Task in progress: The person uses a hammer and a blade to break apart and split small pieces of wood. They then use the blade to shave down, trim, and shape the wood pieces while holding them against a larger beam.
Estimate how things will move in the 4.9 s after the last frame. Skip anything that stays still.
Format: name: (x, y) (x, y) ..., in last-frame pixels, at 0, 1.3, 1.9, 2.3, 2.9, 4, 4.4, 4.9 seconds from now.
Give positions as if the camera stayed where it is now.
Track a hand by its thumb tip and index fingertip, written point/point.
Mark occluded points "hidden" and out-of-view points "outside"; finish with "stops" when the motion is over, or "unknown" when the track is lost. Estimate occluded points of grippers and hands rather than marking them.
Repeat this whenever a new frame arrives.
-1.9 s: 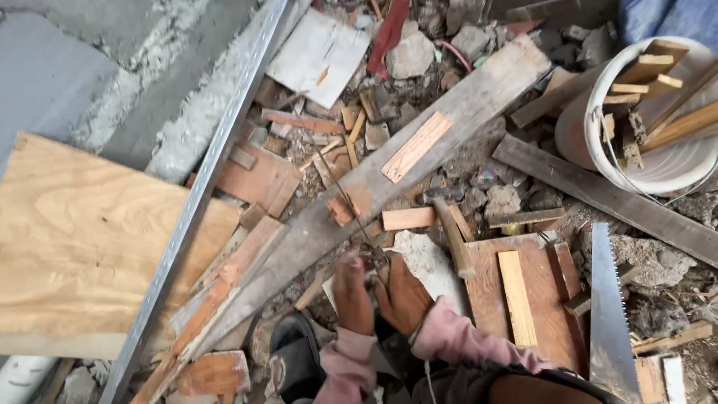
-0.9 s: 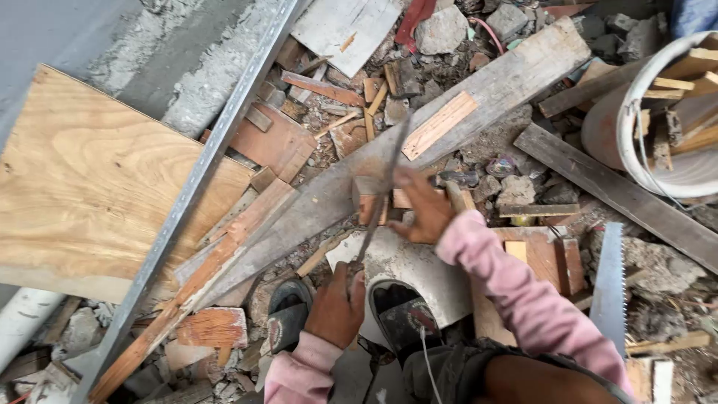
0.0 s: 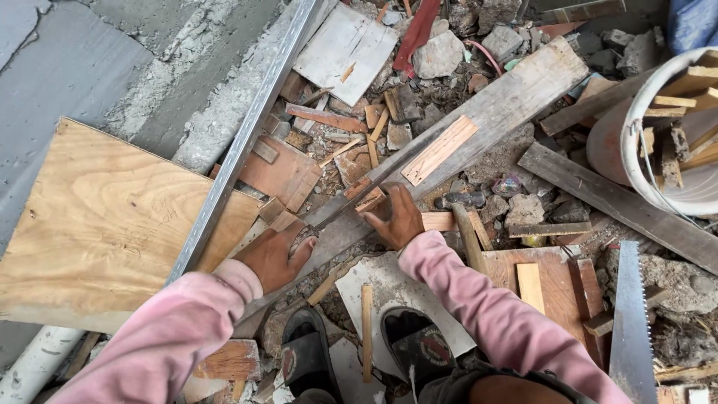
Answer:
long machete blade: (368, 189) (344, 192) (346, 207) (340, 213) (337, 214) (385, 197) (389, 203) (442, 197)
left hand: (312, 242)/(303, 223) (285, 248)/(273, 232) (288, 259)/(276, 243) (287, 256)/(278, 242) (285, 258)/(274, 242) (349, 283)/(340, 271) (371, 188)/(361, 160) (378, 219)/(357, 184)
right hand: (366, 215)/(385, 186) (366, 208)/(358, 173) (368, 211)/(356, 174) (365, 209)/(353, 172) (363, 208)/(353, 171) (343, 271)/(343, 265) (392, 269)/(386, 282) (441, 274)/(448, 266)

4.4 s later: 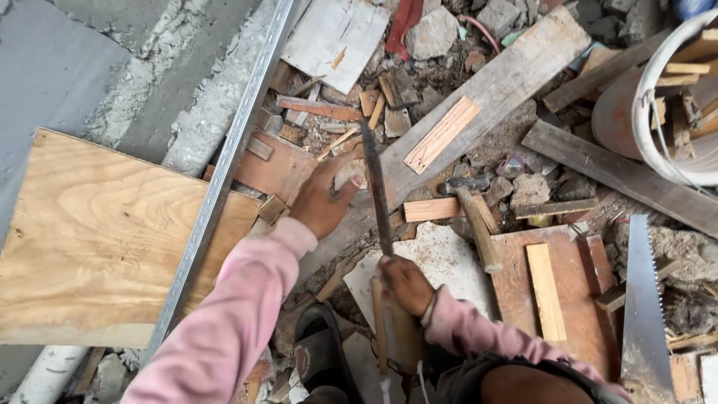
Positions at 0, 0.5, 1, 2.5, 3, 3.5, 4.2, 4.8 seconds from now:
long machete blade: (377, 193) (431, 184) (409, 204) (385, 176) (590, 236) (358, 175) (329, 214) (326, 179)
reddish-brown wood block: (352, 180) (356, 202) (360, 206) (369, 198) (367, 198) (360, 203) (359, 212) (338, 199)
left hand: (354, 184)/(342, 154) (364, 215)/(339, 180) (367, 227)/(340, 197) (366, 222)/(344, 192) (363, 220)/(344, 189) (359, 227)/(339, 194) (371, 239)/(343, 209) (358, 234)/(331, 196)
right hand: (385, 261)/(380, 274) (435, 264)/(442, 255) (417, 281)/(421, 269) (415, 268)/(422, 257) (432, 287)/(431, 279) (402, 257)/(414, 235) (410, 279)/(419, 264) (379, 259)/(391, 242)

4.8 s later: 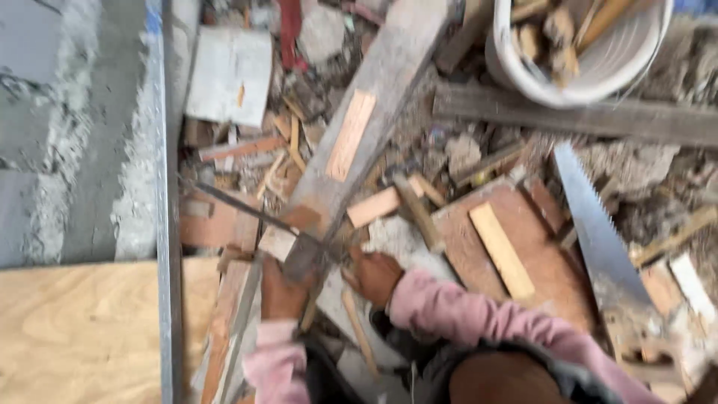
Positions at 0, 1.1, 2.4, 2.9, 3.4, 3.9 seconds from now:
long machete blade: (269, 220) (258, 237) (334, 187) (290, 181) (295, 198) (308, 213)
reddish-brown wood block: (288, 233) (289, 252) (317, 196) (302, 207) (297, 229) (294, 237)
left hand: (312, 259)/(275, 234) (144, 292)/(146, 292) (289, 232)/(276, 213) (239, 290)/(237, 286) (255, 275)/(251, 256) (305, 253)/(274, 235)
right hand: (344, 274)/(352, 254) (357, 285)/(360, 270) (358, 258)/(353, 235) (372, 249)/(376, 225) (358, 256)/(368, 237) (354, 257)/(359, 244)

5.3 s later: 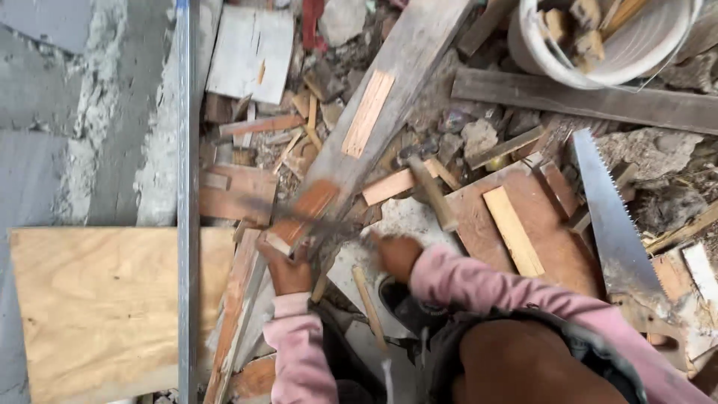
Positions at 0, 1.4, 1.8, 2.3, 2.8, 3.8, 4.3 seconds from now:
long machete blade: (297, 217) hidden hidden (302, 201) (308, 207) (314, 213) (303, 207)
reddish-brown wood block: (301, 217) (295, 224) (298, 223) (302, 218) (304, 212) (320, 222) (317, 217)
left hand: (302, 251)/(261, 243) (303, 251)/(269, 240) (303, 249)/(267, 240) (316, 230)/(283, 217) (318, 225)/(285, 209) (326, 236)/(299, 207) (331, 231)/(301, 213)
right hand: (377, 243)/(381, 228) (367, 253)/(378, 241) (370, 254)/(383, 232) (362, 258)/(371, 242) (353, 252)/(365, 229) (368, 264)/(380, 251) (368, 261)/(380, 248)

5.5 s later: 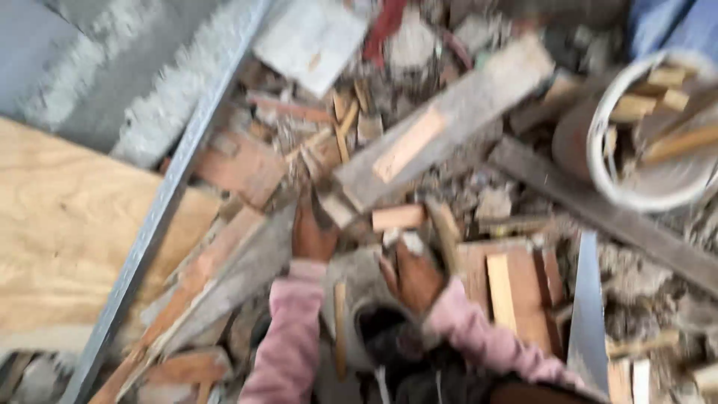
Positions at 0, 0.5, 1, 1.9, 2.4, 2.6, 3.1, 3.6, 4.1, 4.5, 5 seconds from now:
long machete blade: hidden (354, 189) (362, 214) (389, 190) (408, 173) (621, 246) (362, 227) (468, 248) (629, 278) (350, 169) (609, 280)
reddish-brown wood block: (334, 202) (355, 214) (353, 223) (406, 143) (370, 201) (484, 194) (350, 229) (373, 188) (598, 97) (342, 197) (603, 120)
left hand: (346, 217)/(315, 180) (350, 226)/(336, 197) (348, 223)/(334, 188) (279, 234)/(281, 224) (282, 264)/(282, 259) (289, 248)/(290, 240) (291, 258)/(291, 251) (295, 243)/(290, 231) (302, 258)/(293, 246) (295, 277)/(287, 266) (294, 234)/(288, 222)
right hand: (379, 264)/(394, 249) (388, 262)/(400, 252) (384, 273)/(396, 265) (438, 234)/(449, 223) (415, 270)/(417, 257) (458, 316)/(455, 298) (383, 281)/(391, 271) (426, 284)/(431, 259) (465, 279)/(467, 265) (377, 255)/(388, 256) (434, 278)/(436, 268)

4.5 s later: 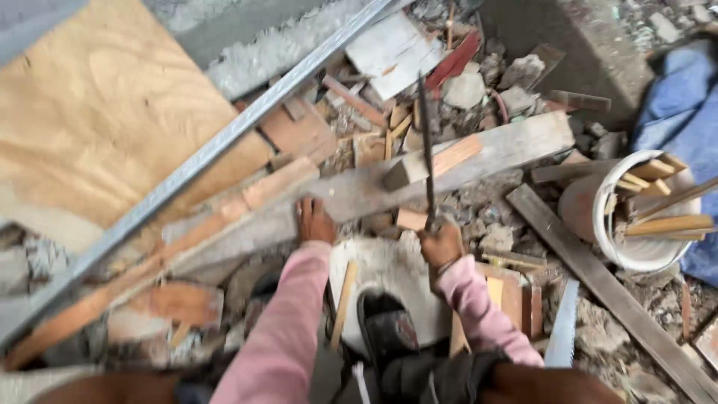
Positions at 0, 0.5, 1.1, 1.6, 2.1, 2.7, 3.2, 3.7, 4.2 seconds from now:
long machete blade: (427, 151) (645, 293) (427, 176) (403, 172) (410, 169) (413, 185) (394, 187) (436, 147) (398, 165)
reddish-brown wood block: (408, 172) (691, 165) (420, 170) (399, 168) (404, 160) (410, 174) (389, 176) (422, 146) (387, 167)
wooden-handled hammer: (484, 243) (484, 243) (484, 243) (488, 234) (639, 224) (461, 224) (487, 185) outside (495, 211)
left hand: (324, 228)/(322, 215) (350, 186)/(351, 173) (402, 242)/(391, 232) (355, 232)/(348, 224) (366, 235)/(358, 227) (365, 241)/(361, 234) (359, 250)/(354, 245) (380, 234)/(373, 230) (351, 248)/(346, 250)
right hand: (417, 233)/(423, 239) (486, 255)/(488, 249) (402, 233)/(398, 239) (476, 237)/(492, 233) (601, 254)/(591, 230) (456, 249)/(467, 252) (461, 217)/(473, 207) (711, 236)/(687, 231) (480, 235)/(484, 224)

